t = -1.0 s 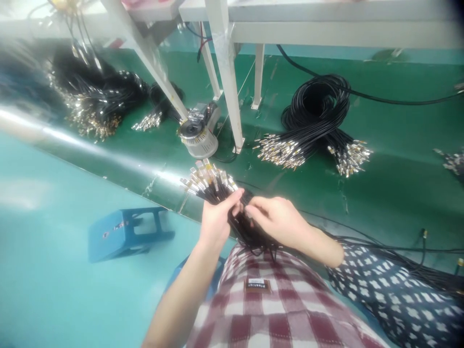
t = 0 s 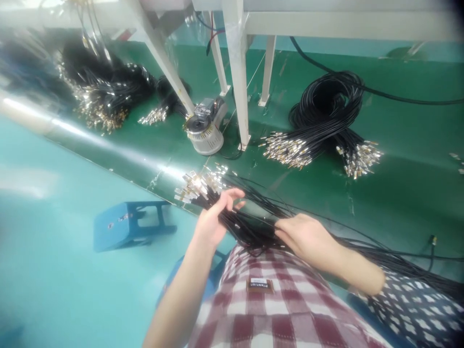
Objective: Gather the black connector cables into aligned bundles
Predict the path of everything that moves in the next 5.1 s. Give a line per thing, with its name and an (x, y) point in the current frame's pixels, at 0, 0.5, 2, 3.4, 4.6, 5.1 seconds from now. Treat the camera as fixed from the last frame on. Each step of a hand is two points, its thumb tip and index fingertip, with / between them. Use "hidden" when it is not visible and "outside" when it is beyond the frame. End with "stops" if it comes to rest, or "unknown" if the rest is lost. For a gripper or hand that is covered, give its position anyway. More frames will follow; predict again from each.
bundle of black connector cables: (233, 220) (225, 238) (231, 220) (229, 215) (225, 233) (214, 232)
few black connector cables: (277, 226) (250, 196) hidden hidden hidden hidden
single black connector cable: hidden hidden (273, 218) (273, 213) (249, 223) (237, 198)
left hand: (225, 193)/(227, 213) (211, 208)/(209, 231) (238, 195)/(231, 196) (228, 185)/(229, 181) (214, 206)/(215, 208) (206, 209)/(207, 217)
right hand: (278, 231)/(279, 237) (249, 199)/(252, 198) (278, 221)/(275, 226) (276, 215)/(272, 218) (247, 226)/(248, 228) (236, 200)/(237, 202)

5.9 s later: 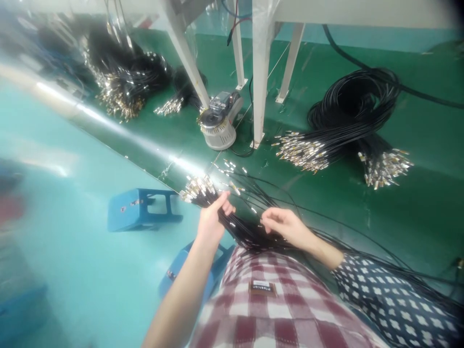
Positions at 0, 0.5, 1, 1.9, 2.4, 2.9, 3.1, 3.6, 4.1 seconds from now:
bundle of black connector cables: (232, 223) (226, 222) (218, 222) stops
single black connector cable: hidden (233, 207) (221, 199) stops
left hand: (230, 194)/(229, 194) (226, 198)/(230, 201) (221, 206)/(227, 204) (225, 207)/(225, 211) (228, 207)/(225, 211) (230, 204)/(226, 208) (229, 204)/(226, 208) (230, 203)/(225, 209) (229, 203)/(227, 204)
right hand: (260, 220)/(263, 226) (236, 211)/(238, 213) (223, 195)/(221, 199) (216, 196)/(220, 202) (216, 195)/(219, 202) (221, 193)/(221, 198) (220, 194)/(221, 199) (219, 195)/(221, 201) (217, 192)/(219, 197)

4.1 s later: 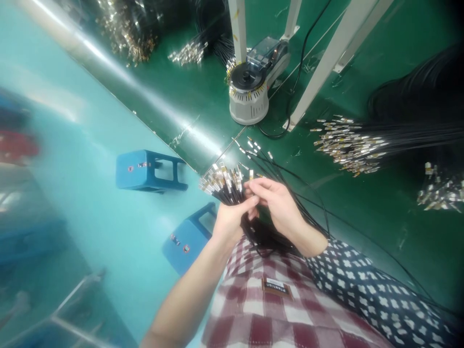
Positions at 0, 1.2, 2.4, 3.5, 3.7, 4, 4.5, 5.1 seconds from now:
bundle of black connector cables: (244, 218) (252, 224) (240, 217) (277, 232) (274, 230) (277, 232) (278, 232) (280, 235)
single black connector cable: (253, 189) (266, 205) (282, 198) (314, 239) (313, 236) (324, 236) (335, 241) (318, 233)
left hand: (260, 198)/(255, 197) (263, 197)/(261, 200) (243, 190)/(242, 188) (306, 239)/(303, 225) (303, 229)/(295, 223) (299, 222)/(290, 228) (301, 225)/(300, 228) (305, 231)/(305, 234)
right hand: (248, 182)/(247, 188) (264, 202)/(262, 215) (282, 200)/(282, 203) (316, 238)/(307, 253) (313, 237)/(308, 246) (321, 237)/(317, 237) (325, 240)/(324, 233) (320, 233)/(314, 242)

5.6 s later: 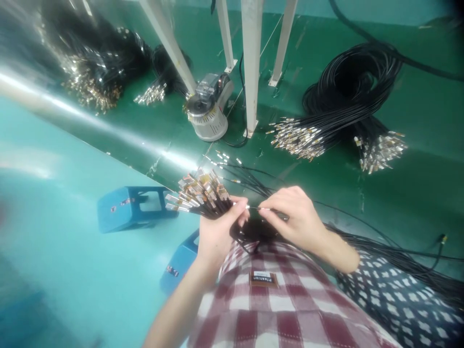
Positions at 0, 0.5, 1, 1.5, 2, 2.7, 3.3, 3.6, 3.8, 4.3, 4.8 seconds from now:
bundle of black connector cables: (229, 215) (226, 218) (215, 220) (216, 216) (216, 214) (220, 211) (221, 208) (221, 208) (224, 210) (229, 210) (229, 211)
single black connector cable: (262, 208) (263, 198) (261, 210) (247, 185) hidden hidden hidden hidden hidden hidden hidden
left hand: (246, 202)/(243, 205) (231, 194)/(232, 187) (216, 196)/(216, 200) (214, 194)/(216, 197) (213, 192)/(221, 190) (198, 184)/(228, 184) (203, 186)/(229, 180) (193, 188)/(229, 180) (193, 186)/(231, 179) (199, 188)/(232, 179) (241, 197)/(240, 187)
right hand: (262, 211)/(261, 213) (259, 204)/(258, 213) (258, 213)/(264, 217) (246, 185)/(248, 187) (258, 202)/(263, 206) (265, 210)/(271, 213) (258, 203)/(263, 201) (235, 203)/(243, 205) (229, 205)/(225, 201) (230, 196)/(224, 198) (233, 165)/(225, 170)

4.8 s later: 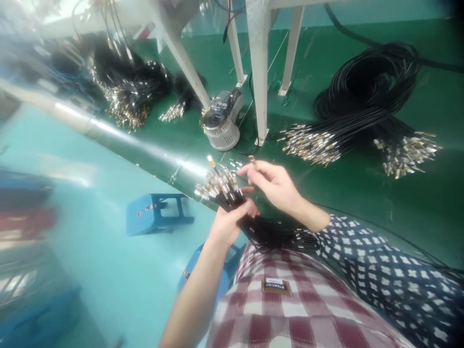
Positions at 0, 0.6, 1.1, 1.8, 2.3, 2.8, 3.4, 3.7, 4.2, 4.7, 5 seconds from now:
bundle of black connector cables: (243, 217) (246, 210) (250, 221) (251, 223) (251, 223) (250, 223) (248, 224) (247, 219) (255, 209) (254, 214) (254, 213)
left hand: (253, 203)/(253, 193) (263, 207)/(266, 200) (267, 230)/(275, 223) (265, 243)/(274, 239) (265, 242)/(273, 240) (260, 240)/(267, 238) (257, 238)/(264, 239) (258, 233)/(263, 231) (269, 202)/(266, 191) (263, 203)/(268, 199) (268, 197)/(261, 195)
right hand: (246, 174)/(238, 178) (228, 155)/(220, 151) (237, 178)/(236, 181) (248, 186)/(243, 190) (253, 179)/(245, 188) (257, 182)/(238, 186) (240, 180)/(243, 182) (243, 159)/(232, 160) (233, 155)/(238, 166) (255, 138)/(255, 149) (253, 151)/(250, 161)

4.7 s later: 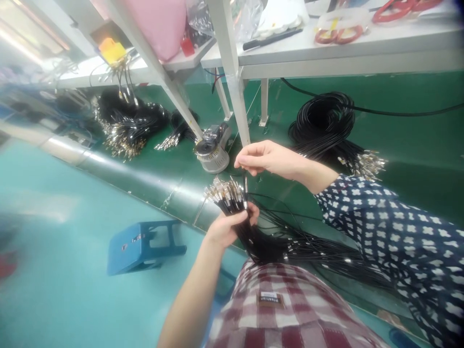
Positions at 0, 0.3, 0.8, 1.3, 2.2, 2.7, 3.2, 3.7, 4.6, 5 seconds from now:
single black connector cable: hidden hidden hidden (251, 218) (292, 216) (288, 216) (295, 218) (282, 229) stops
left hand: (250, 213)/(254, 210) (254, 208)/(248, 208) (258, 208)/(256, 207) (248, 202)/(242, 208) (263, 216)/(261, 201) (257, 212)/(257, 207) (252, 211)/(252, 208) (266, 218)/(266, 218) (261, 217)/(260, 219) (267, 220)/(266, 214)
right hand: (238, 161)/(238, 169) (234, 170)/(233, 177) (244, 197)/(250, 204) (246, 218)/(251, 215) (295, 216)/(301, 233) (295, 213)/(288, 228) (298, 220)/(300, 232) (268, 222)/(271, 238) stops

